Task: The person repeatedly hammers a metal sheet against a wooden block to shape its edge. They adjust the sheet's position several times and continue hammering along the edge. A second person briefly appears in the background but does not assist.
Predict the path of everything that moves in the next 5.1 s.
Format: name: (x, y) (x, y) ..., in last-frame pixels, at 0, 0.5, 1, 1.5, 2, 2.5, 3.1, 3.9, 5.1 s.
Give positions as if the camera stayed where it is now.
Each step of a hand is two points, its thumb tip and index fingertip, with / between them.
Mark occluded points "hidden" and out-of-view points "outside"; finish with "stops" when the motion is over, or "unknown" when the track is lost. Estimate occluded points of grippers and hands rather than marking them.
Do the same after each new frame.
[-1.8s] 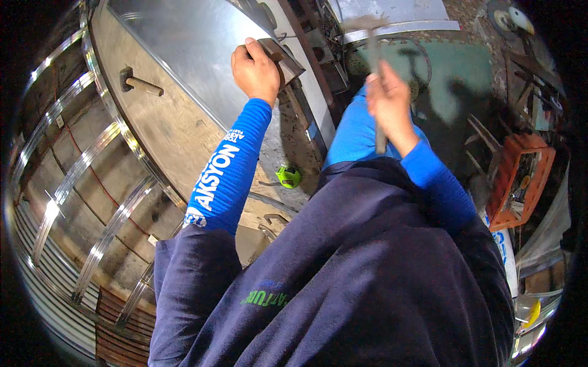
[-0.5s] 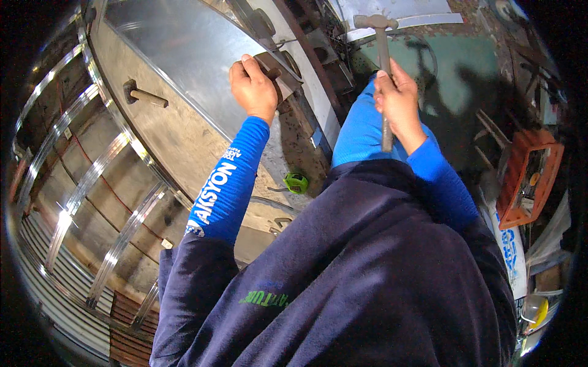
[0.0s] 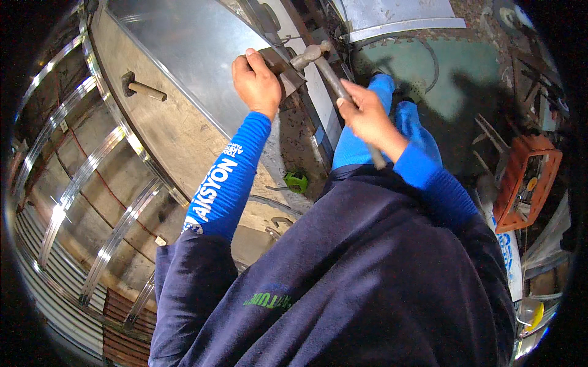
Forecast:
ball-peen hammer: (334, 84) (346, 78) (377, 51) (345, 69) (326, 71) (372, 82) (337, 99) (334, 96) (336, 70)
grooved brown block: (283, 72) (265, 84) (258, 84) (255, 85) (249, 96) (239, 115) (236, 133) (251, 148) (249, 113)
right hand: (343, 95)/(340, 77) (353, 96)/(346, 77) (370, 59)/(365, 52) (344, 79)/(342, 67) (333, 81)/(328, 69) (365, 90)/(364, 74) (343, 109)/(340, 93) (328, 106)/(325, 95) (331, 78)/(330, 69)

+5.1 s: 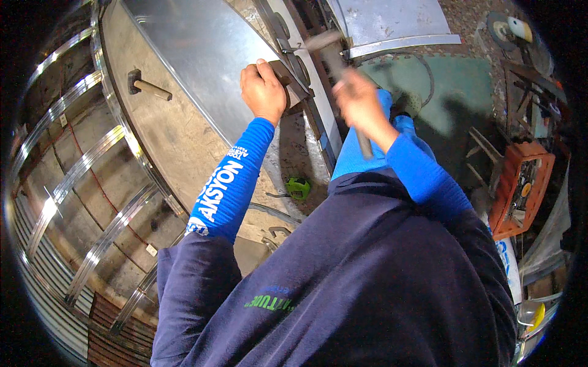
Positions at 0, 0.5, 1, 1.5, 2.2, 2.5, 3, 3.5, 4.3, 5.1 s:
ball-peen hammer: (343, 78) (340, 88) (374, 106) (452, 132) (427, 122) (456, 147) (470, 166) (456, 134) (346, 59) (441, 132)
grooved brown block: (288, 83) (279, 90) (276, 92) (292, 96) (272, 98) stops
long shiny metal sheet: (208, 57) (208, 57) (208, 57) (208, 57) (170, 39) (176, 27) (190, 12) (193, 8) (194, 6) (206, 23)
left hand: (260, 61)/(262, 73) (257, 65)/(260, 76) (254, 64)/(259, 75) (292, 66)/(254, 68) (253, 18)/(227, 31) outside/(234, 10) (265, 1)/(261, 1) outside/(267, 1) (243, 52)/(219, 41) (231, 72)/(205, 59)
right hand: (338, 85)/(336, 77) (338, 98)/(336, 86) (366, 114)/(365, 102) (445, 129)/(446, 123) (419, 129)/(419, 125) (448, 152)/(451, 145) (462, 164)/(461, 164) (447, 134)/(449, 135) (334, 59)/(335, 61) (434, 131)/(433, 138)

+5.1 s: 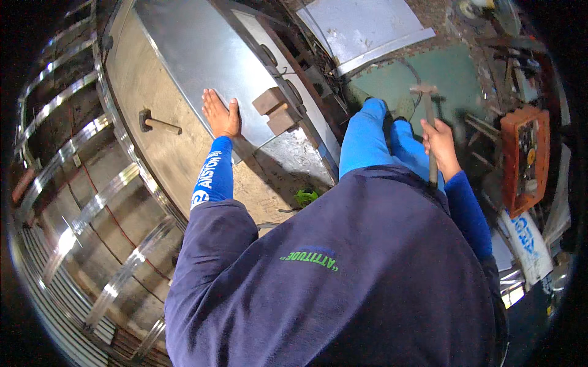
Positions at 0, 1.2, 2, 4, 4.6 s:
ball-peen hammer: (430, 121) (384, 120) (350, 83) (310, 92) (386, 117)
grooved brown block: (276, 110) (266, 88) (269, 83) (267, 80) (265, 88)
left hand: (234, 99)/(209, 90) (280, 106)/(245, 74) (247, 62)/(241, 61) (250, 63)/(237, 60) (259, 64)/(254, 65)
right hand: (423, 121)/(423, 129) (375, 125)/(378, 121) (345, 84)/(341, 81) (316, 99)/(315, 97) (380, 115)/(381, 120)

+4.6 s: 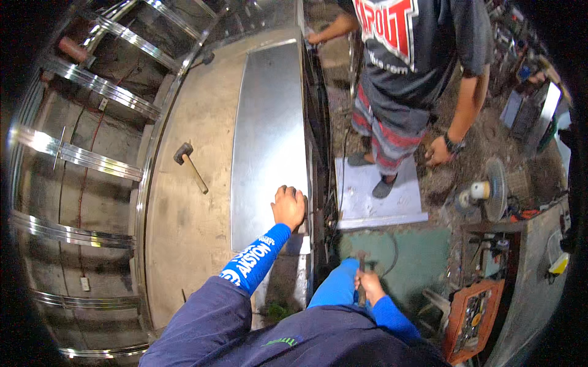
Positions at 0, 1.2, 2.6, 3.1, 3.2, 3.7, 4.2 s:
ball-peen hammer: (361, 273) (379, 293) (377, 294) (378, 288) (380, 292) (368, 260) (390, 187)
left hand: (298, 193)/(292, 190) (313, 202)/(299, 181) (306, 197)/(301, 196) (310, 196)/(303, 196) (310, 197)/(304, 196) (308, 201)/(305, 201) (307, 202)/(302, 200)
right hand: (357, 270)/(356, 274) (374, 293)/(377, 301) (371, 290)/(370, 295) (370, 292)/(371, 298) (372, 291)/(371, 297) (366, 258)/(366, 268) (380, 194)/(382, 199)

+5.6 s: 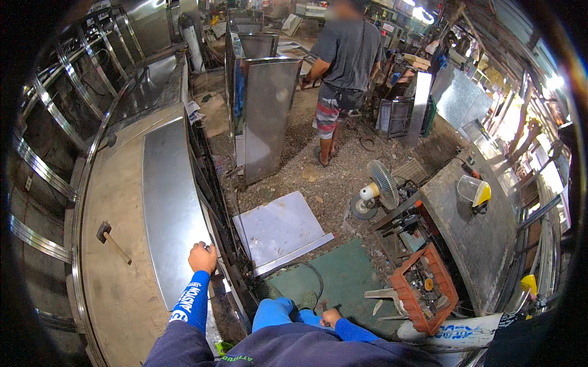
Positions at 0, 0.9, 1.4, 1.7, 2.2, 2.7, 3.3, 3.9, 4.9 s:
ball-peen hammer: (325, 310) (326, 312) (320, 315) (321, 317) (303, 291) (269, 254) (263, 262) (237, 265) (231, 265)
grooved brown block: (212, 263) (209, 263) (206, 265) (201, 254) (203, 252) (202, 254) stops
left hand: (209, 247)/(202, 249) (228, 277)/(193, 256) (214, 281)/(196, 261) (208, 271)/(198, 262) (212, 270)/(196, 257) (213, 272)/(187, 235) stops
right hand: (317, 317)/(316, 321) (322, 318)/(323, 322) (320, 320)/(319, 322) (320, 320)/(320, 323) (301, 299)/(303, 301) (266, 255)/(261, 257) (264, 262)/(255, 265) (240, 267)/(234, 275) (228, 267)/(228, 275)

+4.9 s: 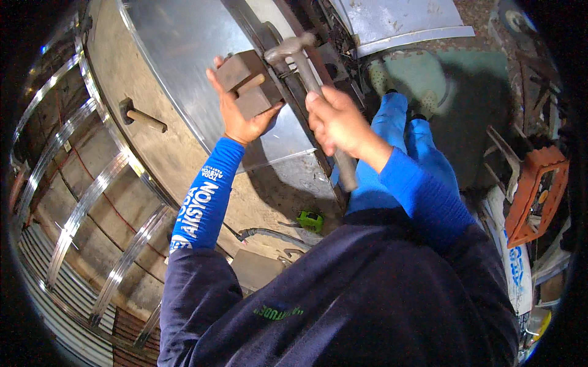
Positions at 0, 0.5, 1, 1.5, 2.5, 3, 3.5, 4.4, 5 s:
ball-peen hammer: (312, 88) (311, 70) (358, 49) (302, 75) (366, 87) (315, 98) (324, 77) (308, 56) (357, 48)
grooved brown block: (249, 83) (245, 83) (244, 78) (241, 78) (241, 72) (239, 73) (242, 69) (238, 72) (249, 72)
left hand: (287, 106)/(206, 68) (283, 103)/(201, 70) (279, 100)/(239, 66) (275, 99)/(253, 72) (273, 96)/(257, 76) (269, 95)/(256, 76) (272, 92)/(257, 69) (271, 95)/(242, 69) (280, 94)/(238, 73)
right hand: (306, 96)/(309, 111) (307, 75)/(306, 92) (355, 37)/(344, 55) (289, 82)/(297, 98) (364, 85)/(352, 98) (313, 102)/(318, 124) (318, 78)/(318, 98) (300, 54)/(306, 74) (348, 48)/(354, 67)

